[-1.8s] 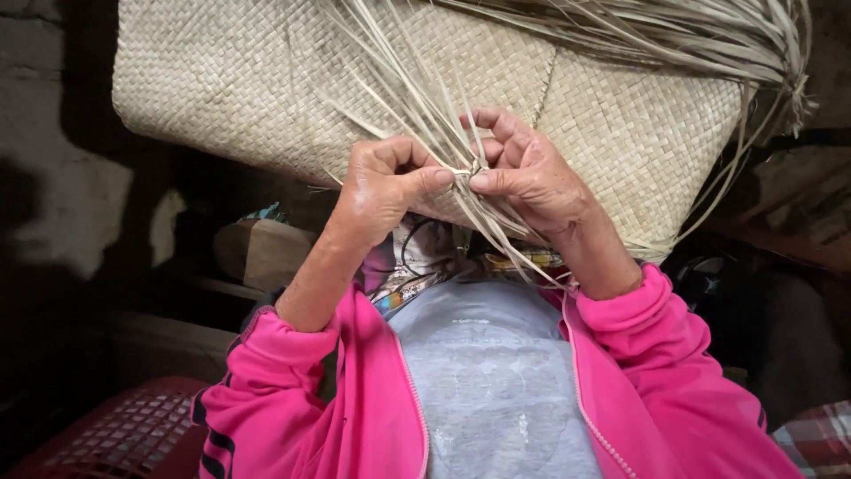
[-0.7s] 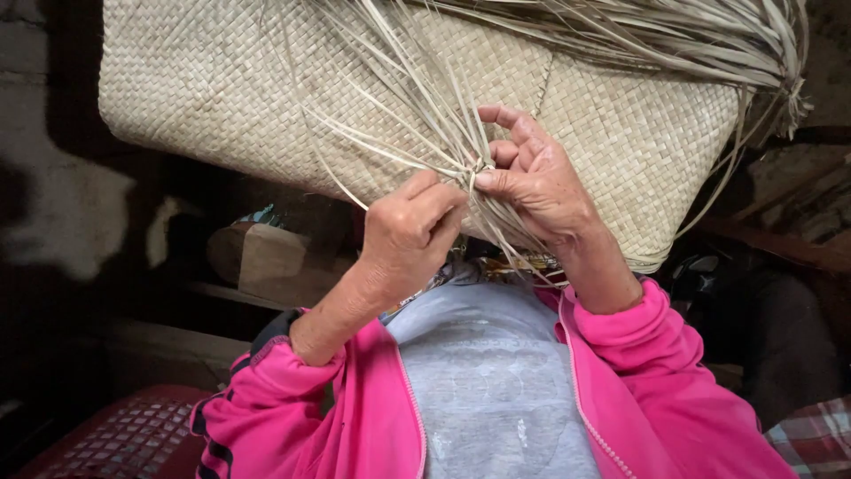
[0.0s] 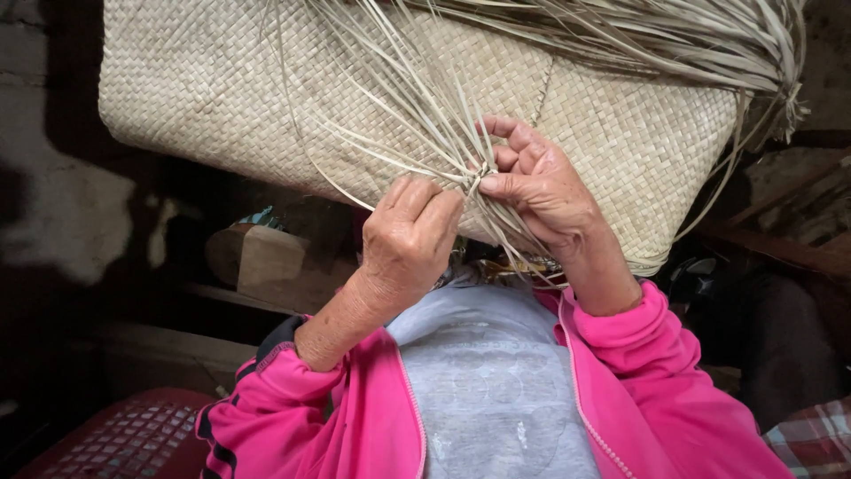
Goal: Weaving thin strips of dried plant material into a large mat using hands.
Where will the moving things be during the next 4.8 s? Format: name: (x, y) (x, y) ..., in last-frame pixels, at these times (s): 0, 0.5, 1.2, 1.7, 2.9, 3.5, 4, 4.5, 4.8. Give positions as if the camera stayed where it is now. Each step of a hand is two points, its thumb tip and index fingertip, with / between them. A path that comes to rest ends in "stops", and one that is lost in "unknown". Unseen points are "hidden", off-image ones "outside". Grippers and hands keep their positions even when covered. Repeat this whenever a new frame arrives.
small interwoven bunch of dried strips: (475, 176) (482, 169) (474, 170) (477, 175) (478, 168) (464, 158) (473, 158) stops
left hand: (458, 199)/(457, 203) (449, 192)/(442, 195) (477, 170)/(472, 172) (466, 182)/(462, 181) (460, 167)/(461, 171) (460, 166)/(463, 165) (462, 164)/(460, 162) (468, 193)/(463, 202) (453, 187)/(462, 176)
right hand: (478, 185)/(477, 127) (481, 180)/(481, 125) (466, 173)/(466, 163) (477, 137)/(482, 125) (487, 177)/(488, 178) (478, 160)/(463, 144) (357, 294)/(348, 285) (464, 180)/(470, 171) (466, 177)/(473, 171)

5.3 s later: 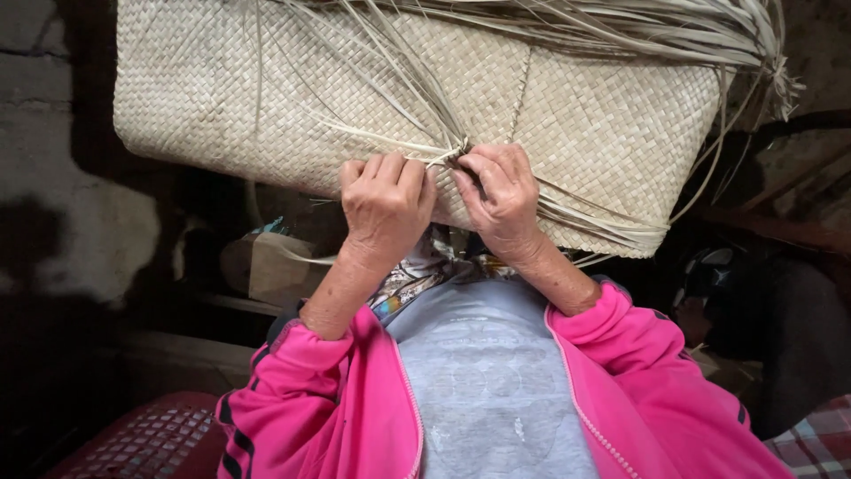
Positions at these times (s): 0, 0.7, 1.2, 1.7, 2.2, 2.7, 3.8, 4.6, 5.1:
small interwoven bunch of dried strips: (456, 153) (462, 156) (461, 163) (463, 160) (467, 162) (465, 162) (464, 151) (460, 154) (476, 149)
left hand: (426, 167)/(416, 179) (448, 163)/(444, 164) (449, 168)/(444, 169) (452, 170)/(440, 152) (454, 175)/(450, 173) (456, 171)/(454, 176) (456, 159)/(454, 165) (454, 157)/(459, 155) (469, 152)/(462, 159)
right hand: (451, 166)/(459, 161) (467, 176)/(463, 96) (457, 180)/(449, 111) (463, 169)/(466, 120) (468, 170)/(468, 118) (460, 172)/(464, 101) (462, 158)/(480, 86) (455, 183)/(463, 185) (487, 170)/(502, 158)

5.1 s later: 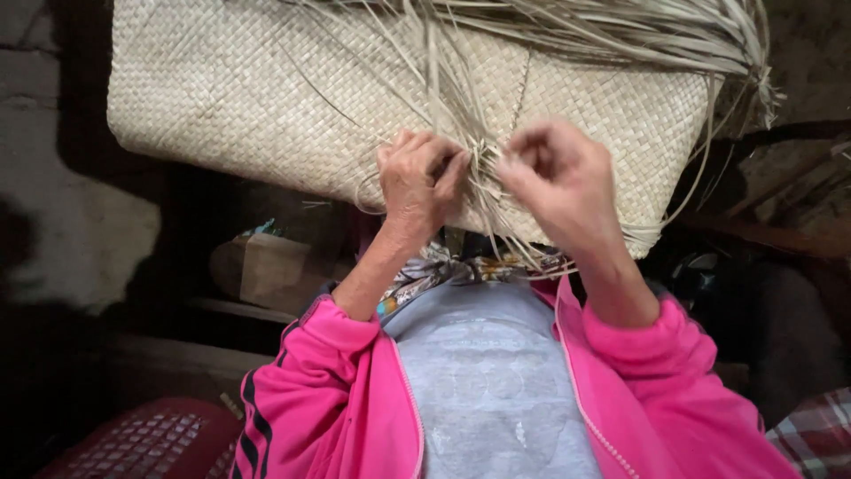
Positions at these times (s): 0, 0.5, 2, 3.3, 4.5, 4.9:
right hand: (489, 169)/(503, 157) (489, 171)/(481, 168) (475, 194)/(453, 183) (506, 171)/(510, 163) (482, 167)/(469, 155) (475, 177)/(487, 159)

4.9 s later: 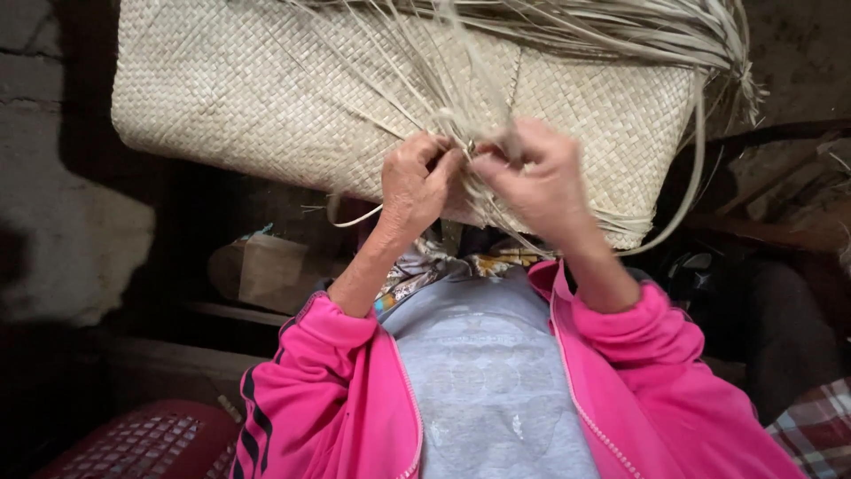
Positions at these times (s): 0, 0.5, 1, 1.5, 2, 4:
small interwoven bunch of dried strips: (468, 148) (464, 151) (456, 146) (438, 142) stops
left hand: (460, 149)/(452, 156) (456, 152)/(445, 159) (456, 146)/(446, 155) (443, 149)/(431, 148) (438, 147)/(433, 151) unknown
right hand: (470, 167)/(482, 149) (467, 183)/(478, 187) (559, 249)/(596, 211) (665, 149)/(666, 134) (454, 186)/(450, 159) (458, 168)/(452, 159)

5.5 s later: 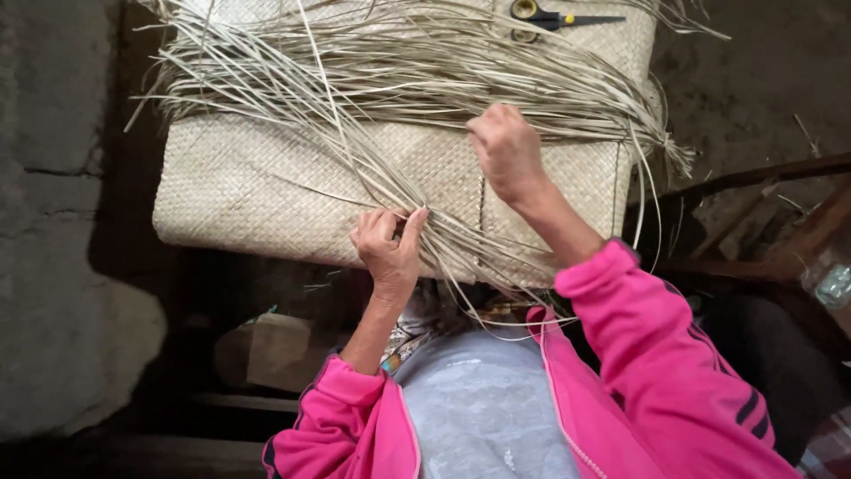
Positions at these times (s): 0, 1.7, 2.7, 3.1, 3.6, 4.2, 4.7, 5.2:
single thin dried strip: hidden (354, 200) (448, 257) (457, 247) (421, 259) (455, 278) (442, 279) (441, 268)
left hand: (427, 213)/(410, 226) outside (426, 253)/(428, 254) (363, 246)/(373, 248) (417, 280)/(419, 276) (310, 236)/(313, 228) (401, 253)/(402, 268) (435, 266)/(433, 264)
right hand: (471, 137)/(471, 130) (558, 176)/(551, 177) (468, 266)/(472, 272) (538, 252)/(545, 256) (442, 253)/(435, 248) (454, 277)/(453, 279) (444, 280)/(443, 281) (441, 272)/(442, 275)

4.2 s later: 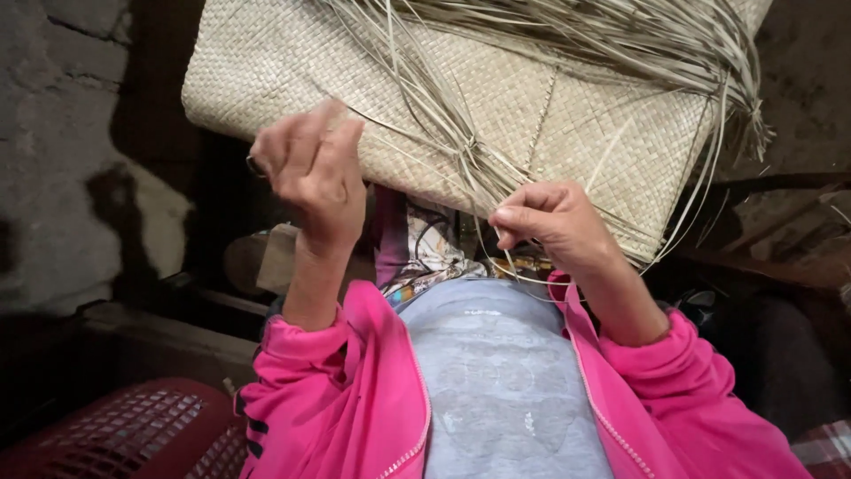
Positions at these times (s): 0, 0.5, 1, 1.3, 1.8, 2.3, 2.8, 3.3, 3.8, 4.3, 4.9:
single thin dried strip: (497, 213) (486, 211) (484, 200) (477, 194) (465, 202) (451, 209) (433, 167) (488, 212) (478, 208) (482, 212) (485, 211)
left hand: (360, 129)/(363, 122) (448, 173)/(446, 190) (478, 196)/(476, 194) (472, 190)/(470, 187) (460, 184)/(460, 185) (414, 157)/(409, 164) (284, 79)/(315, 80) (457, 177)/(455, 191) (435, 167)/(435, 183) (458, 178)/(463, 190) (482, 211)/(481, 213)
right hand: (497, 211)/(494, 214) (486, 213)/(485, 214) (483, 204)/(483, 208) (474, 202)/(472, 207) (464, 206)/(461, 216) (471, 230)/(473, 239) (510, 221)/(511, 235) (516, 226)/(520, 234) (559, 214)/(551, 192) (491, 213)/(491, 211) (489, 216)/(487, 217)

